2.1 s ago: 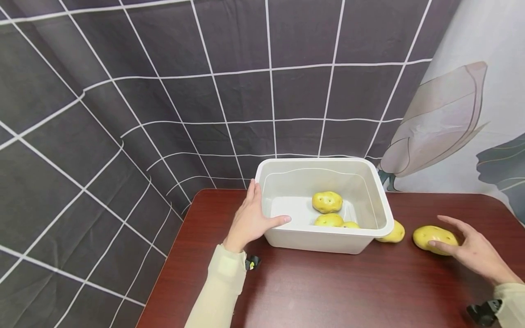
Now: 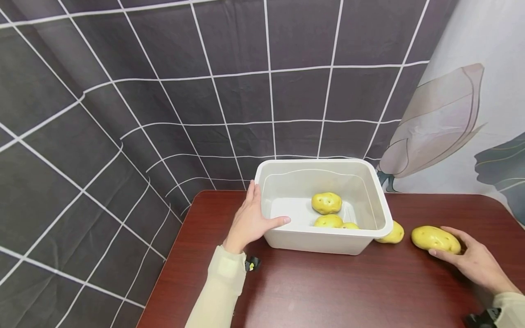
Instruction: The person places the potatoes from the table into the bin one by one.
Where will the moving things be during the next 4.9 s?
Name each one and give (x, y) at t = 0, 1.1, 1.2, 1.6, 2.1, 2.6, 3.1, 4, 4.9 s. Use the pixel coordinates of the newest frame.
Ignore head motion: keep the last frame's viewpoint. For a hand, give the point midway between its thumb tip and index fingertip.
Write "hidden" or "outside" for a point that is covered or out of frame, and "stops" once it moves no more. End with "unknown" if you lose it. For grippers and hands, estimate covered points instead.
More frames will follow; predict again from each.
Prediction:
large yellow potato: (436, 241) (442, 242) (443, 242) (447, 242) (451, 241) (452, 238) (449, 233) (446, 227) (443, 222)
right hand: (445, 238) (452, 240) (454, 240) (457, 241) (463, 238) (465, 236) (461, 231) (456, 225) (453, 220)

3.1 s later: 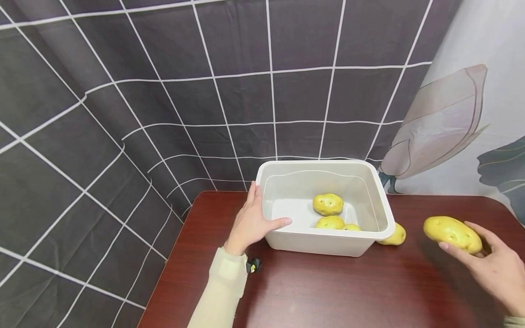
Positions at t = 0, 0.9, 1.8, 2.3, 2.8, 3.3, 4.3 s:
large yellow potato: (452, 235) (449, 228) (446, 224) (443, 220) (440, 215) (437, 211) (426, 206)
right hand: (464, 233) (459, 226) (456, 222) (453, 218) (449, 215) (446, 211) (438, 205)

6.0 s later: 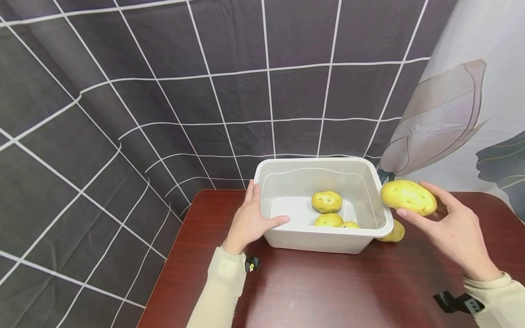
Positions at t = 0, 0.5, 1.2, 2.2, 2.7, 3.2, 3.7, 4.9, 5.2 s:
large yellow potato: (409, 198) (402, 196) (393, 193) (380, 193) (375, 195) (367, 196) (360, 197) (347, 198) (343, 200)
right hand: (418, 197) (412, 195) (401, 193) (387, 192) (382, 194) (372, 197) (363, 197) (349, 198) (346, 199)

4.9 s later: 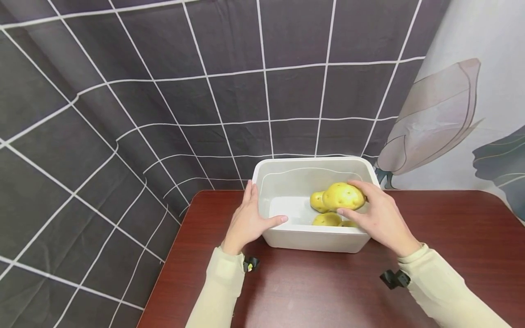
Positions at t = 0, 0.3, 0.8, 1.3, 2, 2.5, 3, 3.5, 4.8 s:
large yellow potato: (344, 197) (340, 200) (290, 221) stops
right hand: (346, 197) (343, 199) (343, 199) (356, 197) (381, 195) (398, 194) (408, 198) (415, 202) (401, 221)

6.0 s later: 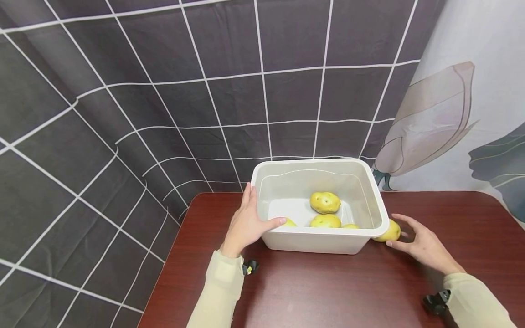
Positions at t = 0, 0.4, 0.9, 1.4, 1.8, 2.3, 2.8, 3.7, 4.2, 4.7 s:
yellow potato with dark spots: (390, 232) (390, 232) (390, 231) (390, 231) (390, 231) (393, 228) (394, 226) (409, 225) (417, 223) (420, 220)
right hand: (393, 230) (391, 232) (389, 232) (389, 232) (390, 231) (393, 229) (398, 228) (420, 227) (428, 226) (434, 222)

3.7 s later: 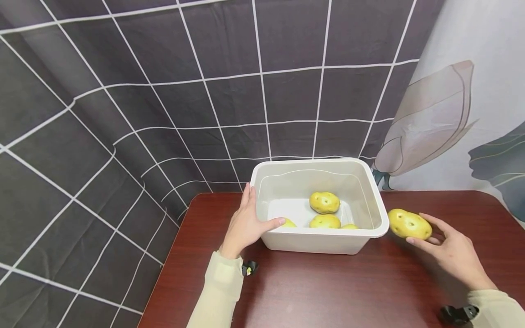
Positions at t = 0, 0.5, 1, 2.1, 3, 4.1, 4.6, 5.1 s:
yellow potato with dark spots: (409, 225) (417, 223) (421, 220) (428, 211) (419, 207) (393, 200) (380, 197) (370, 195)
right hand: (420, 227) (427, 226) (434, 222) (442, 214) (434, 210) (406, 204) (390, 200) (380, 198)

